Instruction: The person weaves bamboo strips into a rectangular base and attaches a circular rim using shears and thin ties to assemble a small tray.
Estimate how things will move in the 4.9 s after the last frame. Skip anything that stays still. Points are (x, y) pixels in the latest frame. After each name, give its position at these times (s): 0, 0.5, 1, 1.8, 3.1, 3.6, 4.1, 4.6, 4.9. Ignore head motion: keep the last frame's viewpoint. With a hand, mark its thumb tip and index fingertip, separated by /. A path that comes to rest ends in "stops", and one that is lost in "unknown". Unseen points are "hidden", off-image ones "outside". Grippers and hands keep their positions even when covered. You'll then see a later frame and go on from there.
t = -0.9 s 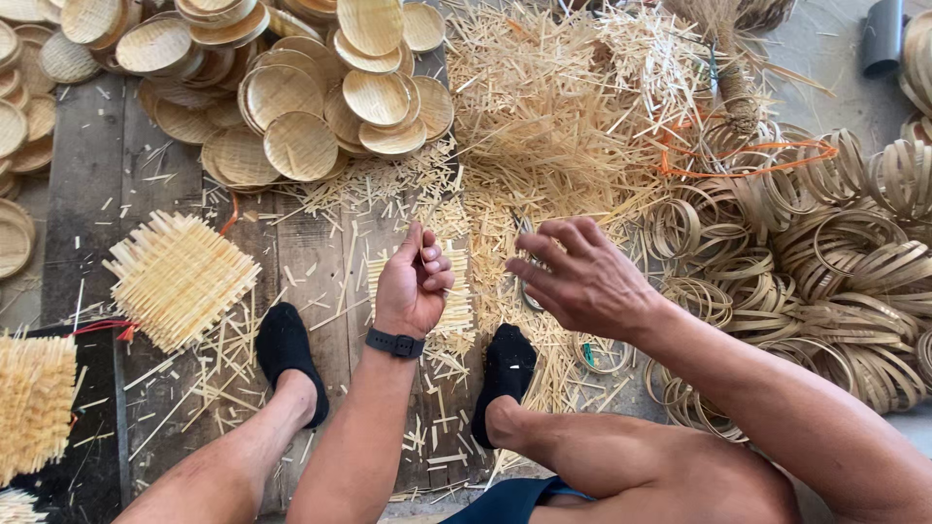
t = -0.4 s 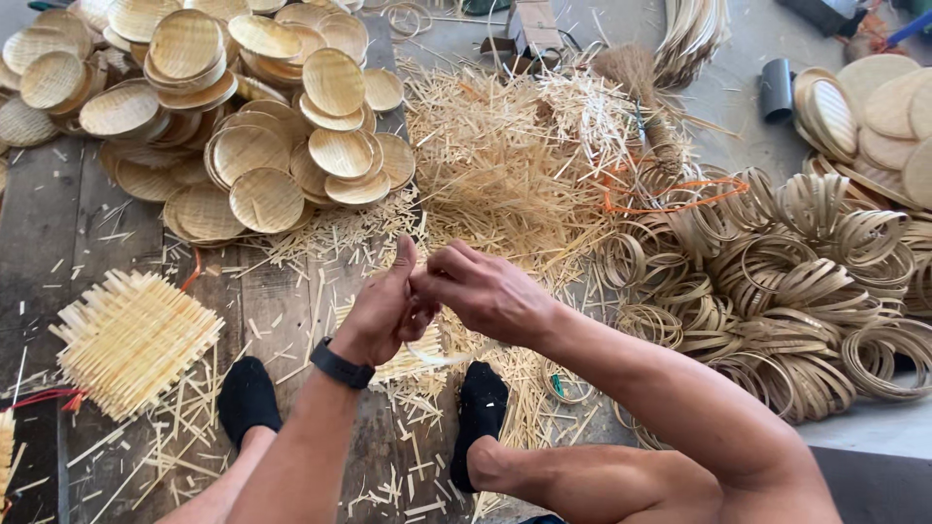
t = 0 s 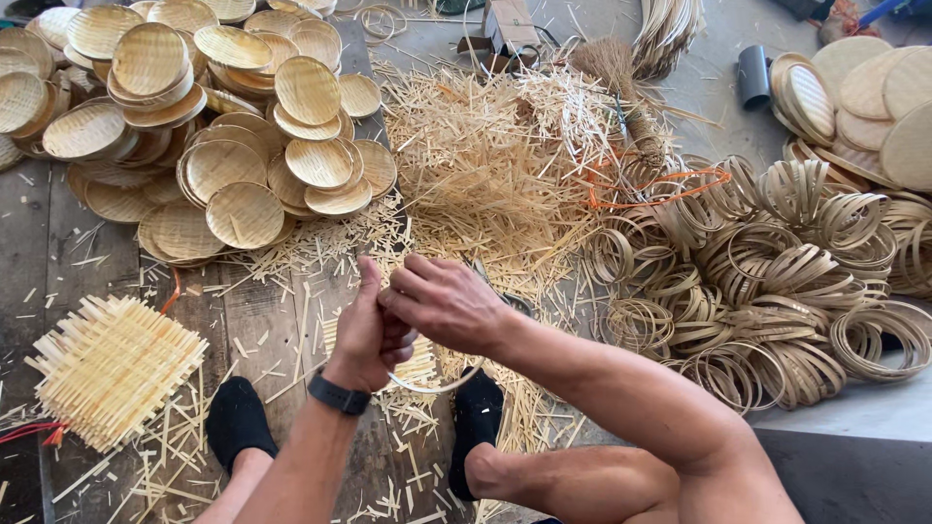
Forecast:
thin bamboo rim ring: (433, 346) (383, 317) (390, 327) (382, 342) (383, 338) (386, 336) (384, 338) stops
left hand: (355, 259)/(379, 314) (326, 281)/(359, 292) (353, 289)/(357, 308) (348, 346)/(345, 343) (351, 341)/(343, 341) (382, 306)/(380, 297) (379, 303)/(373, 308) (370, 301)/(365, 318) (368, 304)/(361, 318)
right hand: (399, 314)/(387, 295) (393, 288)/(398, 272) (417, 274)/(430, 304) (410, 326)/(413, 325) (410, 327)/(415, 321) (384, 362)/(387, 385) (405, 313)/(412, 315) (409, 307)/(414, 318) (464, 247)/(470, 259)

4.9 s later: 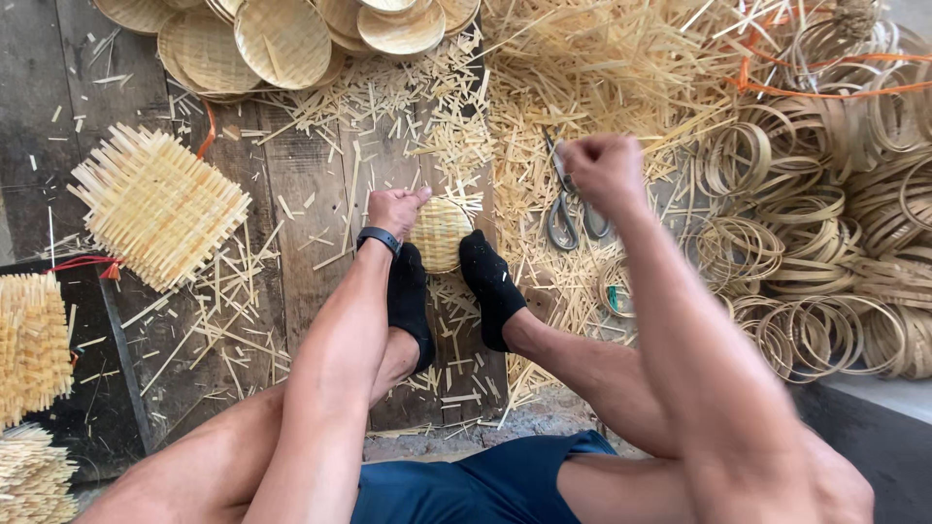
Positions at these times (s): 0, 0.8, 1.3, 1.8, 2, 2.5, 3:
thin bamboo rim ring: (438, 236) (452, 252) (446, 227) (463, 223) (464, 221) (466, 227) (461, 234)
metal shears: (571, 204) (569, 218) (580, 269) (522, 255) (531, 241) (521, 232) (514, 228)
woven bamboo base mat: (438, 234) (454, 249) (448, 224) (462, 218) (464, 216) (466, 224) (461, 232)
small brown wooden block: hidden (450, 255) (451, 232) (465, 227) (469, 226) (467, 233) (465, 236)
left hand: (429, 193)/(419, 207) (455, 284)/(459, 259) (456, 245)/(450, 207) (479, 238)/(454, 208) (479, 240)/(459, 208) (475, 246)/(462, 213) (454, 251)/(472, 222)
right hand: (565, 150)/(568, 166) (570, 257)/(594, 231) (565, 283)/(582, 285) (534, 272)/(555, 263) (544, 256)/(564, 243) (534, 246)/(558, 227) (541, 231)/(555, 222)

